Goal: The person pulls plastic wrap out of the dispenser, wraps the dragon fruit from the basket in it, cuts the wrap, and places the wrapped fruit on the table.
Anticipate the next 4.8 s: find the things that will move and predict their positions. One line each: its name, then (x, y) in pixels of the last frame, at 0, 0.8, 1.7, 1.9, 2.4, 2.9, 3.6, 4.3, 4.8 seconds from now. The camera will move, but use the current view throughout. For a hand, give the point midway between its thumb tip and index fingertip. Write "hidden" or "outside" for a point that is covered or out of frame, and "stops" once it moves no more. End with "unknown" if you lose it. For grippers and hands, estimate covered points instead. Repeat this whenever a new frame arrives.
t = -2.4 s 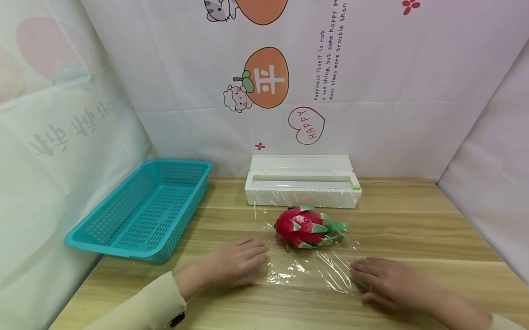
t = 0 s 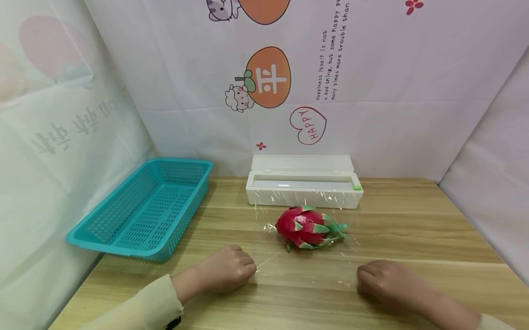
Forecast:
clear plastic wrap sheet: (306, 252) (306, 237) (305, 228) stops
left hand: (253, 272) (255, 249) (260, 225) (261, 222) (263, 218) (265, 217) (265, 218) (265, 215) (277, 222)
right hand: (366, 284) (367, 255) (360, 231) (357, 228) (352, 225) (348, 227) (345, 226) stops

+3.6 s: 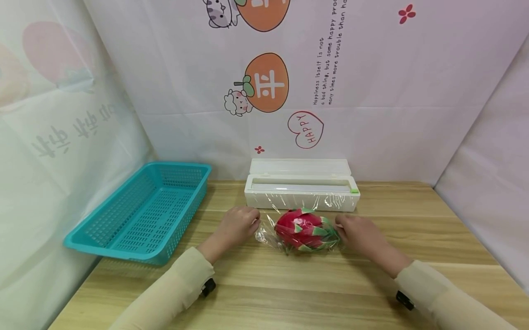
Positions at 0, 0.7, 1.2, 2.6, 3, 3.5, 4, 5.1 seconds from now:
left hand: (263, 220) (263, 217) (275, 225) (302, 244) (304, 241) (304, 241) (306, 236) (301, 235)
right hand: (342, 228) (340, 229) (339, 229) (332, 237) (332, 236) (332, 236) (332, 236) (332, 241)

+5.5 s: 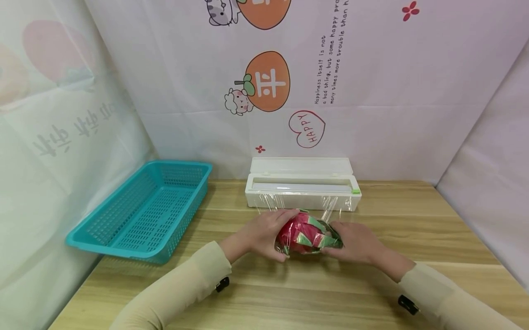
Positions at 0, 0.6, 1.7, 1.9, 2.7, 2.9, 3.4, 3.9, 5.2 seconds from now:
left hand: (299, 236) (300, 232) (300, 229) (300, 229) (300, 225) (300, 222) (299, 220) (293, 212) (302, 227)
right hand: (330, 242) (329, 240) (331, 234) (336, 228) (316, 237) (314, 232) (313, 228) (314, 226) (313, 223)

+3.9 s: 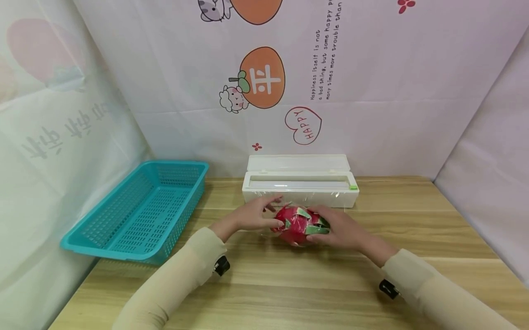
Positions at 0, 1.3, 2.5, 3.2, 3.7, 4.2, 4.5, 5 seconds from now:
left hand: (290, 210) (300, 225) (298, 223) (301, 223) (302, 225) (301, 227) (300, 225) (298, 217)
right hand: (312, 223) (311, 221) (312, 218) (315, 218) (316, 219) (316, 221) (318, 220) (324, 214)

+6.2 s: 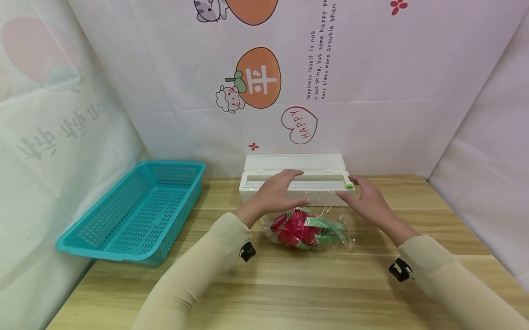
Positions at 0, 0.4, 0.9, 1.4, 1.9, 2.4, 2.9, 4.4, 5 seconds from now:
left hand: (312, 187) (327, 186) (349, 187) (356, 189) (354, 188) (356, 188) (355, 187) (345, 187) (337, 186)

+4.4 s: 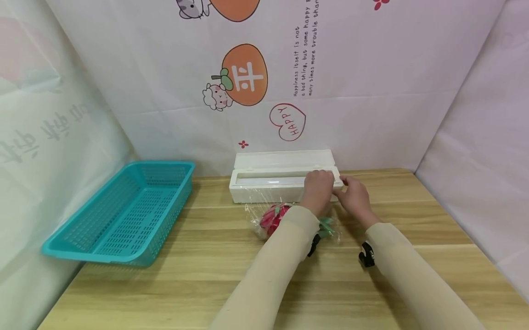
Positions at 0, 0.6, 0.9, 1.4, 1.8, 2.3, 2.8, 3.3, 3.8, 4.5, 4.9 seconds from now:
left hand: (333, 183) (326, 182) (324, 182) (322, 182) (315, 180) (309, 180) (297, 179) (291, 179) (277, 181) (263, 182) (261, 182)

